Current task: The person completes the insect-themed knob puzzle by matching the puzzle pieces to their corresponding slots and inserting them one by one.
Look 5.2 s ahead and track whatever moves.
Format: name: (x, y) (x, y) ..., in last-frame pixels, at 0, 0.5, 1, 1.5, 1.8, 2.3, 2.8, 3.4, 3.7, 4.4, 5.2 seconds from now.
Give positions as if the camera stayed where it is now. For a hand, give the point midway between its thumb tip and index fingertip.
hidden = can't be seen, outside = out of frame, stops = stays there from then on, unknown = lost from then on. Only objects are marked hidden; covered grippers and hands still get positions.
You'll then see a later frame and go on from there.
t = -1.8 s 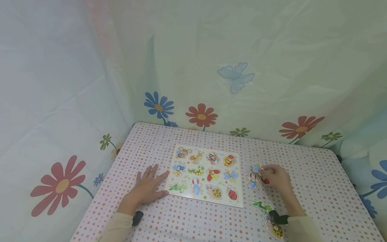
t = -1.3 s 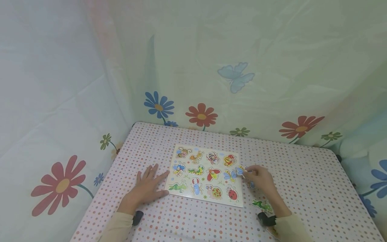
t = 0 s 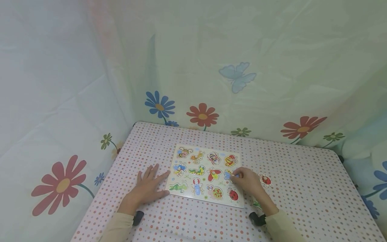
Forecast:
green grasshopper puzzle piece: (257, 204) (257, 204) (257, 204) (257, 204) (257, 204) (257, 204) (257, 204) (263, 207) (262, 207) (261, 206) (246, 193)
right hand: (241, 176) (241, 176) (252, 172) (262, 172) (268, 175) (276, 192) (273, 201) (272, 204) (270, 205) (269, 204) (254, 192)

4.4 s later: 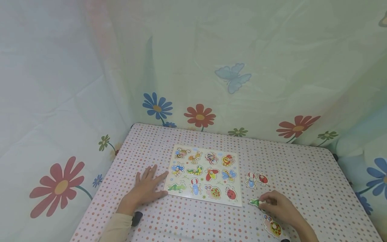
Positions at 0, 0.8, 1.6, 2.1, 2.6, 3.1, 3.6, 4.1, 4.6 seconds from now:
green grasshopper puzzle piece: (258, 203) (243, 191) (215, 181) (196, 181) (180, 183) (175, 186) stops
right hand: (266, 203) (252, 190) (225, 182) (206, 181) (191, 182) (185, 186) (183, 187) (183, 188) (191, 184)

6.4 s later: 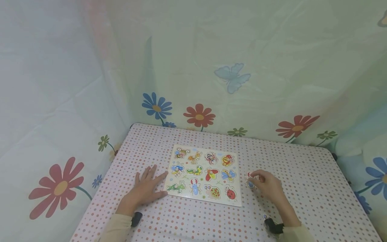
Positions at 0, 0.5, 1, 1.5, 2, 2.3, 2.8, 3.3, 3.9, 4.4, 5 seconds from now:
blue stag beetle puzzle piece: (250, 181) (251, 180) (250, 180) (249, 180) (240, 180) (233, 180) (219, 181) (206, 183) (194, 185) stops
right hand: (259, 177) (259, 179) (260, 180) (259, 180) (250, 179) (243, 180) (228, 181) (215, 183) (203, 185) stops

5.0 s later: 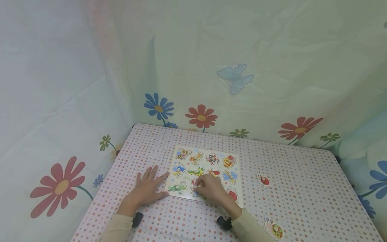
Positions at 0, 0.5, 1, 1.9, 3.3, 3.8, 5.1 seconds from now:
yellow snail puzzle piece: (275, 229) (275, 229) (275, 229) (275, 229) (275, 231) (275, 230) (252, 207)
right hand: (203, 188) (203, 188) (216, 182) (268, 191) (284, 227) (283, 228) (261, 204)

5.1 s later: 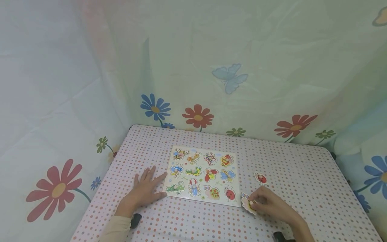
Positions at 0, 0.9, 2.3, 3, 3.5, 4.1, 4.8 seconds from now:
yellow snail puzzle piece: (249, 204) (222, 190) (212, 192) stops
right hand: (258, 202) (231, 190) (220, 193) (226, 182) (245, 173) (268, 170) (267, 177)

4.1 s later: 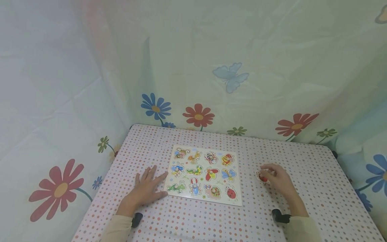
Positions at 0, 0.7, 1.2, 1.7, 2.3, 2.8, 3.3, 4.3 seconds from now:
red ladybug puzzle piece: (263, 177) (263, 177) (262, 176) (255, 177) (241, 181) (231, 189) (230, 191) (231, 193)
right hand: (269, 169) (268, 176) (268, 176) (262, 176) (249, 181) (240, 187) (238, 190) (237, 192)

